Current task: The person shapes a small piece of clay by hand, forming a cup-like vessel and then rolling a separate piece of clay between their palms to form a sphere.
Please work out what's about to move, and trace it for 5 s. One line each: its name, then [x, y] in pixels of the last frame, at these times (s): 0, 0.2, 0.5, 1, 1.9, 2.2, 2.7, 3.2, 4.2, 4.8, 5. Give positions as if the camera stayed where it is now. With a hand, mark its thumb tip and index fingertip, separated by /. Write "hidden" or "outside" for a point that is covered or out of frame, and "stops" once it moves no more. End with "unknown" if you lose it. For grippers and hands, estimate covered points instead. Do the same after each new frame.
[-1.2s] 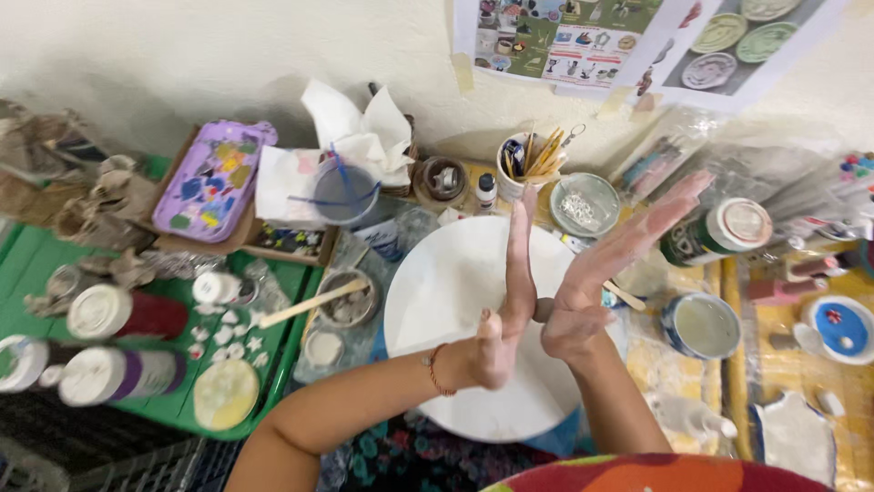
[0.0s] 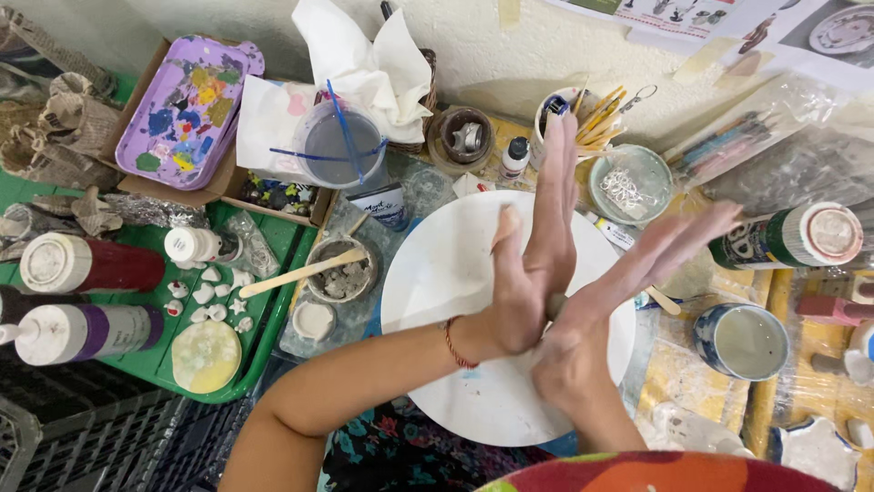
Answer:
small gray clay ball: [556, 306] [574, 327] [527, 351] hidden hidden hidden hidden hidden [619, 208] outside outside
left hand: [516, 223]/[561, 139] [533, 293]/[588, 210] [481, 263]/[535, 186] [465, 306]/[508, 216] [560, 476]/[580, 346] [561, 476]/[629, 416] [512, 456]/[603, 377] [515, 358]/[592, 258] [546, 55]/outside outside unknown
right hand: [569, 319]/[563, 297] [601, 308]/[624, 286] [515, 388]/[574, 312] [500, 404]/[602, 313] [573, 388]/[566, 326] [577, 374]/[550, 325] [592, 357]/[538, 337] [610, 283]/[528, 282] [635, 228]/[707, 155] outside outside

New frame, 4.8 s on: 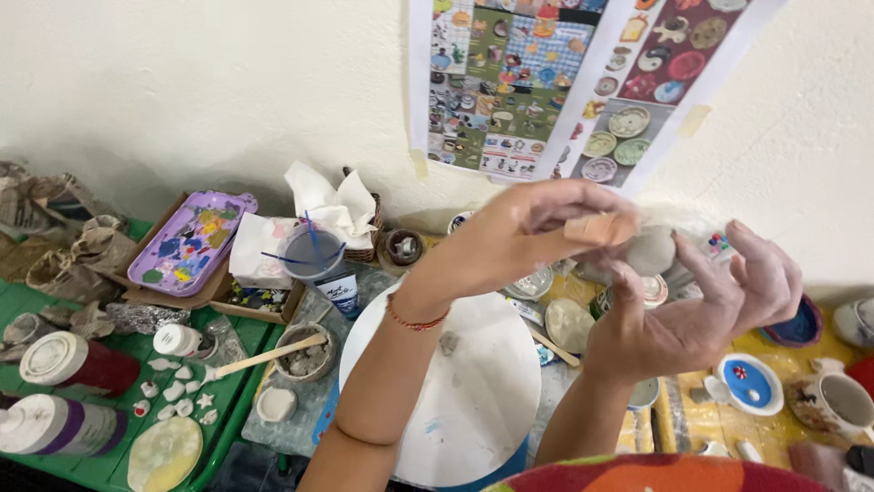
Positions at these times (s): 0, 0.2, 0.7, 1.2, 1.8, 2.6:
small gray clay ball: [650, 250] [633, 250] [669, 262] [703, 308] [706, 298] [697, 277]
left hand: [606, 241]/[623, 217] [627, 270]/[641, 235] [668, 284]/[669, 259] [719, 308]/[681, 292] [714, 300]/[687, 281] [721, 290]/[749, 261]
right hand: [610, 267]/[673, 241] [600, 250]/[662, 242] [699, 290]/[692, 249] [730, 331]/[684, 297] [724, 319]/[681, 301] [711, 302]/[716, 284]

